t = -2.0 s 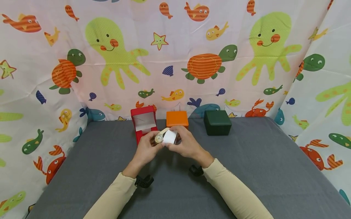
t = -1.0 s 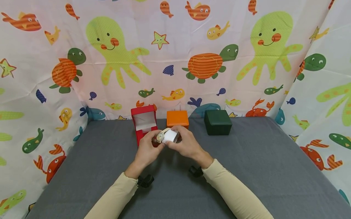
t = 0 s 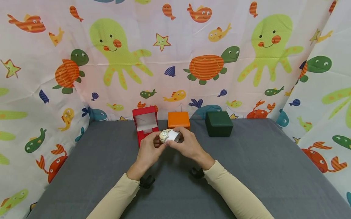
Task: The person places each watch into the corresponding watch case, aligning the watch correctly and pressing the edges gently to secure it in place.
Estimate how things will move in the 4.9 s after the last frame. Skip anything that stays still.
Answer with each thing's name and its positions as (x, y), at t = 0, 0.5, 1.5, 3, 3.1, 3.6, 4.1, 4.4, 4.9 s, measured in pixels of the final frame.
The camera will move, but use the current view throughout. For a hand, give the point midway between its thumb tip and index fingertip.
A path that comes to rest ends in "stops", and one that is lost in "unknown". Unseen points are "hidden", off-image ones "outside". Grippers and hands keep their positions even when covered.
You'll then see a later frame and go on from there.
white watch cushion: (173, 136) (173, 137) (171, 135) (169, 138) (169, 138) (168, 139) stops

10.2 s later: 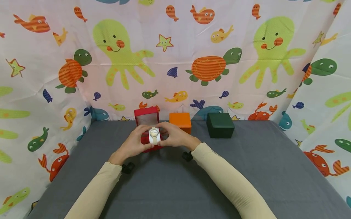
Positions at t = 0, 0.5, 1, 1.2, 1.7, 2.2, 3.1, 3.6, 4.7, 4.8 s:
red watch case: (148, 126) (148, 126) (148, 126) (148, 126) (148, 126) (149, 129) (149, 131) (151, 134) stops
left hand: (155, 136) (152, 134) (152, 134) (152, 136) (153, 137) (149, 138) (146, 139) (148, 140) (145, 137) (145, 137)
right hand: (158, 135) (154, 133) (153, 133) (153, 135) (155, 129) (154, 112) (155, 116) (158, 130) (162, 133) (162, 133)

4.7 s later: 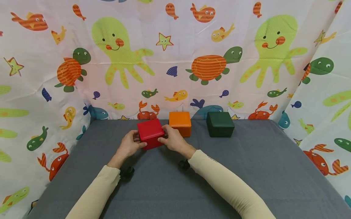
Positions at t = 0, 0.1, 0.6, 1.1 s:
red watch case: (151, 134) (151, 134) (146, 130) (144, 126)
left hand: (145, 137) (144, 137) (141, 131) (139, 125)
right hand: (161, 133) (161, 132) (156, 130) (153, 125)

